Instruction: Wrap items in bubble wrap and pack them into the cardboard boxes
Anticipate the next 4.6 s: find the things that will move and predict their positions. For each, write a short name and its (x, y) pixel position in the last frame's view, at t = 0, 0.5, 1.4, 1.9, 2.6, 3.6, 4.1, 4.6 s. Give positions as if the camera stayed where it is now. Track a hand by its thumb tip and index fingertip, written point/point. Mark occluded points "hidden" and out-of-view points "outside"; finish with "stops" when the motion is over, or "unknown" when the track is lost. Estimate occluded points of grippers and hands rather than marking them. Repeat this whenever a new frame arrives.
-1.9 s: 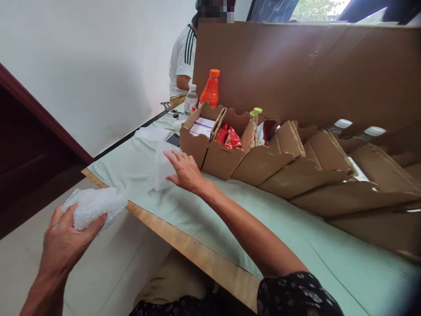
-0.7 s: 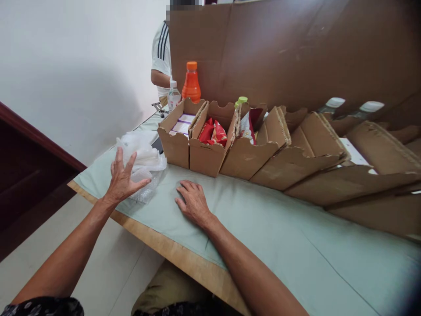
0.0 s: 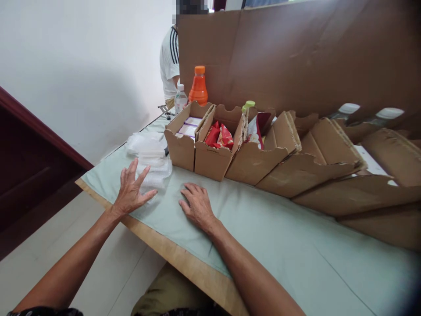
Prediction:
bundle of white packing wrap: (151, 164) (150, 154) (142, 152) stops
long bubble wrap strip: (151, 189) (151, 189) (142, 185) (147, 176) (142, 193) (138, 184) hidden hidden
left hand: (154, 189)/(150, 167) (137, 164)/(145, 156) (137, 197)/(137, 193) (139, 182)/(139, 186) (125, 170)/(120, 173) (144, 194)/(131, 170) unknown
right hand: (180, 201)/(179, 193) (180, 201)/(179, 193) (180, 201)/(179, 193) (179, 199)/(176, 188) (170, 198)/(163, 188) (172, 204)/(168, 195) (287, 271)/(276, 254) outside

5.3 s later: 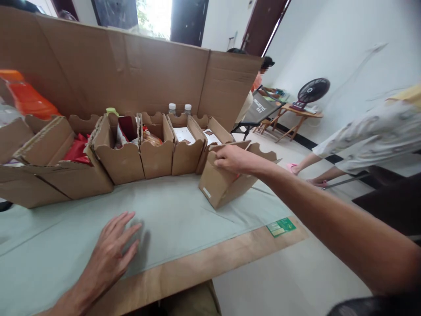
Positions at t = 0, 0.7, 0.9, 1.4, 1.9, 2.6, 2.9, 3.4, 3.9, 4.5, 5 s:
long bubble wrap strip: hidden hidden hidden hidden outside outside outside (79, 280) (145, 241) (148, 231) (155, 231)
cardboard box with red and pink packets: (234, 176) (227, 172) (223, 168) (224, 169) (220, 165) stops
left hand: (133, 238)/(141, 227) (202, 210)/(194, 181) (201, 200)/(192, 176) (197, 201)/(190, 180) (189, 267)/(185, 236) outside outside (69, 246)/(69, 250) (88, 242)/(90, 244) (135, 258)/(139, 226) (94, 242)/(95, 221)
right hand: (217, 160)/(218, 167) (260, 174)/(247, 173) (250, 180)/(242, 174) (240, 185)/(238, 181) (217, 216)/(219, 202) (139, 304)/(126, 302) (134, 292)/(123, 284) (100, 248)/(104, 220) (186, 220)/(193, 224) (144, 242)/(140, 221) (204, 213)/(199, 206)

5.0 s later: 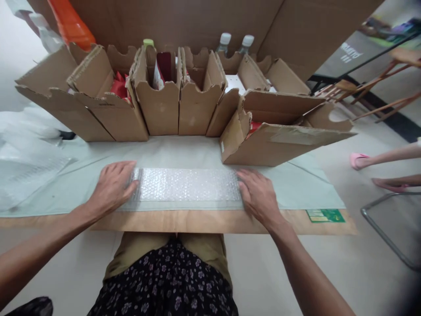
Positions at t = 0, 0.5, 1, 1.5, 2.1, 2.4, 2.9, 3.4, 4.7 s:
long bubble wrap strip: (187, 185) (188, 195) (187, 206) (186, 174) (189, 178) (186, 173) (135, 146) (128, 156) (128, 156)
short bubble wrap strip: (30, 178) (30, 178) (30, 178) (30, 178) (30, 178) (30, 178) (30, 178) (21, 173) (201, 190)
left hand: (137, 180)/(138, 165) (136, 157)/(140, 150) (191, 182)/(197, 173) (179, 204)/(181, 186) (180, 193)/(177, 180) (174, 193)/(163, 171) (101, 151)/(85, 128) (31, 163)/(15, 152) (169, 193)/(177, 185)
right hand: (240, 182)/(235, 175) (236, 211)/(228, 193) (195, 270)/(183, 254) (207, 202)/(197, 191) (209, 216)/(202, 199) (198, 202)/(188, 195) (169, 207)/(163, 197) (169, 207)/(164, 202) (224, 182)/(235, 164)

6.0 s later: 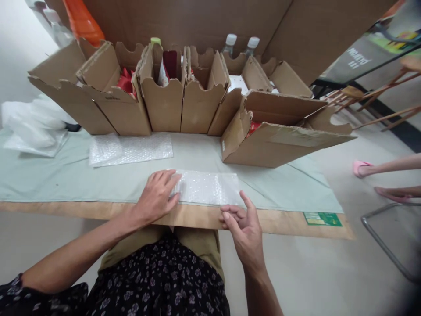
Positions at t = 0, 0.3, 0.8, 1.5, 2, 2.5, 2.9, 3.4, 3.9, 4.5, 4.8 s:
short bubble wrap strip: (204, 188) (201, 187) (203, 189) (202, 187) (201, 183) (202, 186) (202, 184) (199, 179) (228, 206) outside (336, 113)
cardboard box with red and pink packets: (280, 132) (280, 132) (280, 132) (280, 132) (280, 132) (280, 132) (280, 132) (280, 132) (280, 132) (293, 132) (294, 134)
left hand: (175, 189)/(180, 178) (169, 184)/(169, 170) (183, 159)/(194, 152) (189, 211)/(199, 199) (193, 193)/(195, 177) (188, 196)/(194, 192) (194, 196)/(195, 187) (188, 181)/(188, 172) (217, 209)/(223, 208) (259, 148)/(271, 148) (253, 153)/(273, 152)
right hand: (226, 209)/(238, 189) (236, 195)/(238, 186) (215, 210)/(223, 189) (218, 224)/(219, 201) (211, 206)/(204, 198) (216, 197)/(213, 189) (208, 199)/(202, 194) (211, 188)/(204, 181) (228, 208)/(225, 192) outside (354, 104)/(342, 106)

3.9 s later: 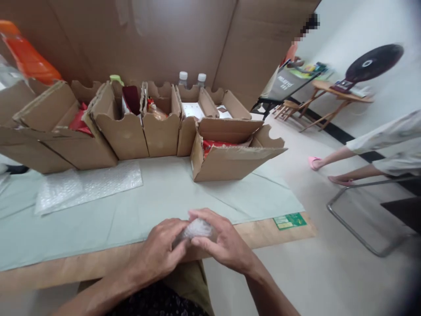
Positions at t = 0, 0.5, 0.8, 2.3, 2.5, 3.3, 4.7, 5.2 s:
short bubble wrap strip: (197, 230) (320, 117) (263, 133) hidden hidden hidden hidden hidden
cardboard box with red and pink packets: (234, 152) (240, 149) (241, 150) (209, 157) (258, 99) (277, 189) (248, 120) (248, 120)
cardboard box with white and brown carton: (228, 106) (228, 106) (228, 106) (228, 106) (228, 106) (228, 106) (228, 106) (229, 127)
left hand: (186, 236)/(191, 234) (214, 167)/(224, 167) (210, 172)/(225, 170) (195, 205)/(174, 164) unknown
right hand: (193, 235)/(189, 217) (321, 115)/(329, 102) (271, 127)/(265, 127) (272, 174)/(254, 153) (329, 120)/(295, 103) unknown

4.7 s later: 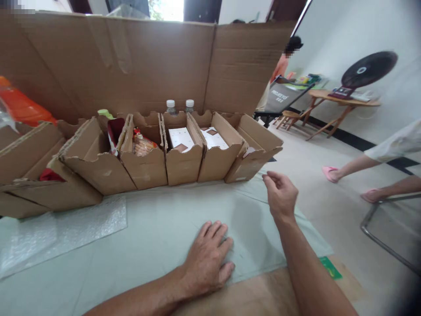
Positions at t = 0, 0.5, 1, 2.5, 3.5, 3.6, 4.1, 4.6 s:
long bubble wrap strip: (64, 232) (64, 232) (64, 232) (79, 222) (90, 297) (92, 290) (83, 272) (96, 259)
cardboard box with white and brown carton: (217, 147) (217, 153) (298, 276) (170, 181) stops
left hand: (234, 266)/(234, 240) (210, 247)/(212, 221) (205, 284)/(193, 224) (5, 255)/(11, 250) (89, 217)/(95, 205) (89, 218)/(95, 201) outside/(47, 300) (46, 313)/(55, 277)
right hand: (257, 172)/(258, 166) (225, 169)/(221, 168) outside/(415, 315) (109, 229)/(104, 231) outside outside outside outside

